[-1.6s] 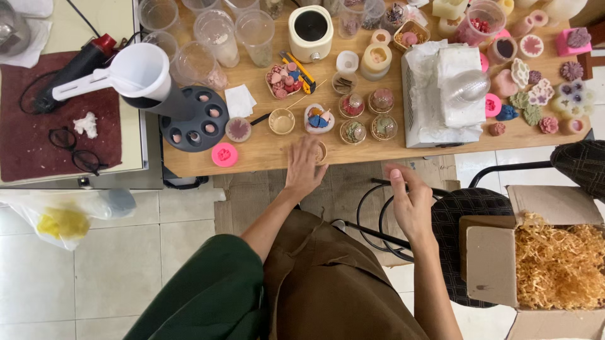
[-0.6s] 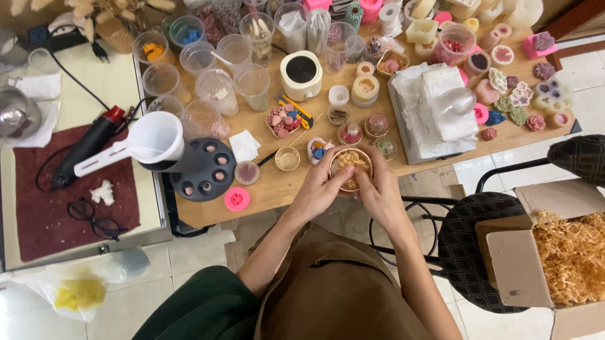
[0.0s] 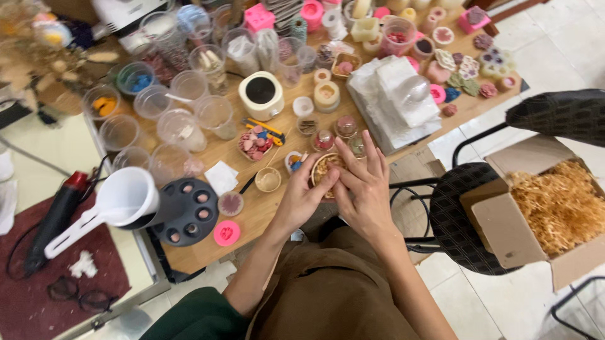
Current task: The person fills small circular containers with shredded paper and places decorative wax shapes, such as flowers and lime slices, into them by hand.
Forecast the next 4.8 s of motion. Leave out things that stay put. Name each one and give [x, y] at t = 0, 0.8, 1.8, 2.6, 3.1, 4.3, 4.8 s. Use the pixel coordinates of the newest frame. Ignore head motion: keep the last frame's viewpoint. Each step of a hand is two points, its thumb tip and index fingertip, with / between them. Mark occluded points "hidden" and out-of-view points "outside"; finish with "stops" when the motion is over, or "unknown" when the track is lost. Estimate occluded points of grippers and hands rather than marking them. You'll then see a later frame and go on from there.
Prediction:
small round kraft paper cup: [328, 174] [373, 62] [403, 19] [355, 82] [312, 119] [270, 130] [290, 116]
purple wax flower: [483, 42] [483, 42] [500, 43] [368, 71] [314, 120] [271, 138] [291, 124]
left hand: [335, 169]/[336, 155] [376, 48]/[377, 49] [404, 6]/[402, 9] [328, 57]/[352, 68] [282, 97]/[306, 99] [249, 122]/[260, 118] [269, 109]/[276, 107]
right hand: [336, 180]/[331, 163] [483, 48]/[484, 42] [495, 34]/[503, 33] [365, 74]/[370, 25] [313, 122]/[302, 85] [319, 115]/[316, 110] [326, 92]/[320, 86]

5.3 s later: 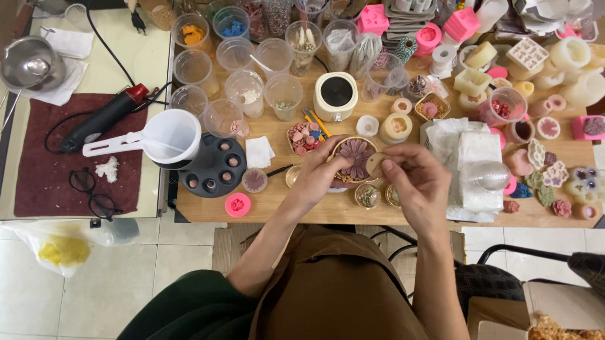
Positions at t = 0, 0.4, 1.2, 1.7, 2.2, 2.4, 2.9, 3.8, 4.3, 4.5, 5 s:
small round kraft paper cup: [354, 160] [346, 168] [395, 159] [418, 155] [417, 160] [397, 155] [373, 137] [400, 150] [406, 147] [406, 148] [401, 146]
purple wax flower: [354, 158] [344, 166] [394, 157] [417, 153] [415, 158] [395, 153] [372, 135] [399, 146] [405, 143] [405, 145] [400, 143]
round kraft label tag: [376, 165] [357, 170] [402, 163] [426, 160] [425, 165] [404, 155] [381, 137] [410, 149] [417, 147] [416, 150] [410, 148]
clear plastic dome lid: [488, 176] [488, 176] [492, 175] [529, 175] [479, 154] [462, 139] [471, 168] [404, 144] [402, 146] [402, 148] [396, 146]
clear plastic dome lid: hidden hidden hidden hidden [472, 152] [457, 164] [422, 194] stops
left hand: [349, 160]/[357, 140] [343, 168]/[349, 145] [389, 146]/[397, 138] [415, 141]/[420, 137] [410, 140]/[416, 139] [391, 137]/[399, 138] [359, 121]/[372, 122] [371, 118]/[398, 127] [388, 128]/[397, 130] [386, 127]/[399, 129] [379, 121]/[399, 125]
right hand: [385, 162]/[386, 149] [364, 164]/[363, 154] [480, 179]/[530, 157] [514, 177]/[553, 158] [476, 167]/[499, 124] [465, 153]/[480, 124] [473, 174]/[481, 155] [406, 166]/[421, 117] [403, 170]/[428, 106] [404, 173]/[425, 109] [432, 143]/[424, 121]

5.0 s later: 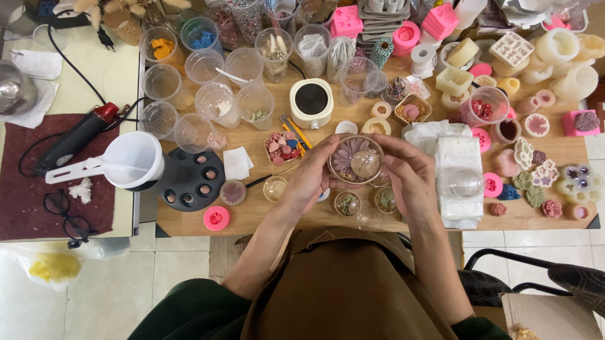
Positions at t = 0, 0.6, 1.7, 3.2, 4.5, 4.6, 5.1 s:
small round kraft paper cup: [356, 161] [352, 157] [364, 158] [291, 207] [296, 214] stops
purple wax flower: [355, 159] [351, 154] [365, 154] [292, 205] [295, 213] stops
round kraft label tag: [365, 163] [362, 157] [375, 160] [295, 213] hidden hidden hidden
clear plastic dome lid: [357, 159] [354, 154] [367, 154] [292, 205] [295, 213] stops
clear plastic dome lid: [369, 217] [369, 217] [369, 217] [368, 234] [373, 220] [371, 194] hidden
left hand: [331, 138]/[356, 139] [329, 139]/[348, 136] [330, 140]/[364, 133] [269, 192]/[297, 194] [273, 216]/[261, 212] [269, 203]/[260, 207] [264, 186]/[261, 185]
right hand: [386, 159]/[377, 136] [370, 179]/[375, 127] [352, 183]/[367, 126] [353, 241]/[392, 230] [357, 232]/[391, 210] [357, 201]/[386, 181] [374, 147]/[391, 131]

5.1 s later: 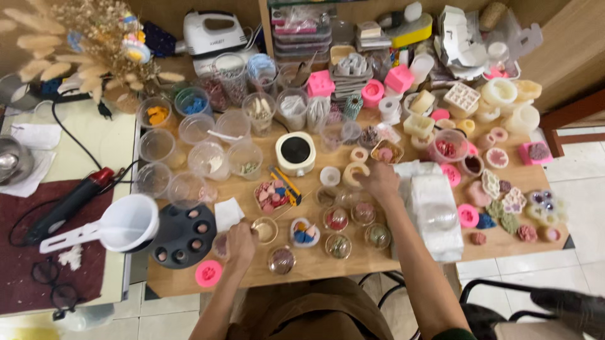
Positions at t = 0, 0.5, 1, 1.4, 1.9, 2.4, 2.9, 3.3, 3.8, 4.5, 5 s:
white round foam pad: hidden hidden hidden [426, 26] [420, 90] [392, 224] [282, 287] [270, 315] [280, 308] [342, 303] [439, 255]
small round kraft paper cup: [265, 229] [265, 229] [265, 229] [265, 229] [265, 229] [267, 226] [277, 240] [285, 258] [298, 280] [342, 284] [432, 245]
left hand: [253, 231]/[250, 230] [286, 181]/[267, 172] [356, 119]/[347, 109] [355, 121]/[349, 111] [274, 203]/[268, 195] [253, 222]/[251, 216] [270, 239]/[273, 211] [272, 252]/[282, 232] [281, 261]/[296, 244] [320, 260]/[334, 245] [418, 226]/[416, 219]
right hand: [353, 183]/[366, 167] [422, 48]/[423, 45] [401, 56]/[408, 47] [425, 32]/[432, 29] [428, 90]/[435, 83] [411, 219]/[417, 208] [311, 267]/[314, 246] [304, 278]/[316, 259] [304, 266]/[332, 253] [331, 284]/[358, 254] outside

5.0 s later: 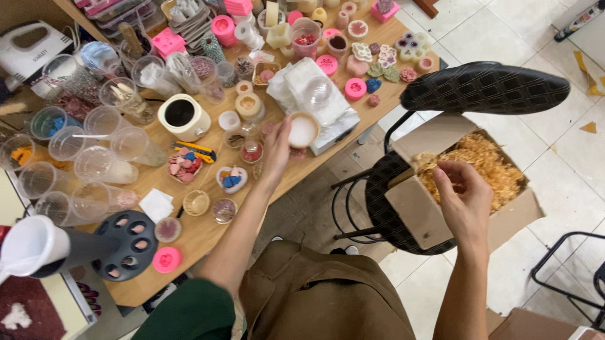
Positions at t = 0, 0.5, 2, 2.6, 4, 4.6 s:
white round foam pad: [301, 131] [320, 101] [368, 110] stops
small round kraft paper cup: [302, 130] [319, 101] [368, 110] stops
bunch of shredded paper: hidden hidden [552, 155] [480, 159] hidden hidden
left hand: [287, 122]/[292, 121] [311, 95]/[302, 100] [429, 163]/[430, 155] [466, 155]/[474, 149] [464, 153]/[481, 142] [405, 160]/[434, 147]
right hand: [438, 170]/[441, 164] [478, 179]/[477, 171] [557, 152]/[565, 143] [481, 157]/[480, 178] [458, 162]/[447, 137] [437, 194]/[426, 162]

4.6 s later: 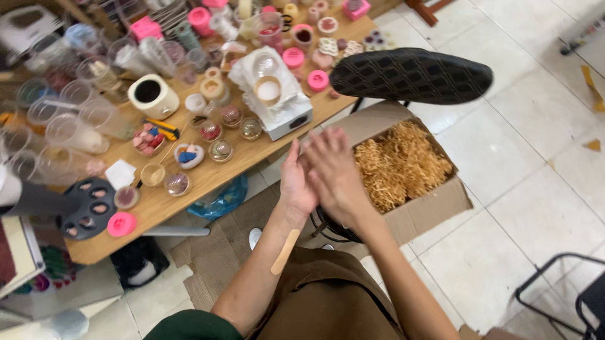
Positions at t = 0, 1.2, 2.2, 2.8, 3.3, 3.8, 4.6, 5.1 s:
small round kraft paper cup: [268, 91] [250, 65] [262, 71] outside outside outside outside [79, 42]
bunch of shredded paper: hidden hidden [273, 83] [243, 21] [240, 26] [235, 25] hidden hidden
green wax shape: hidden [338, 54] [338, 54] [338, 54] [338, 54] [345, 68] [180, 22] [128, 72]
left hand: [297, 136]/[333, 127] [272, 94]/[269, 72] [266, 98]/[275, 80] [247, 19]/[257, 21] [235, 14]/[244, 18] [231, 13]/[239, 20] [154, 6]/[184, 16] [103, 57]/[114, 58]
right hand: [311, 167]/[307, 137] [287, 91]/[289, 93] [283, 84]/[285, 80] [247, 6]/outside [342, 44]/[349, 42] [346, 64]/[349, 64] outside [119, 50]/[109, 44]

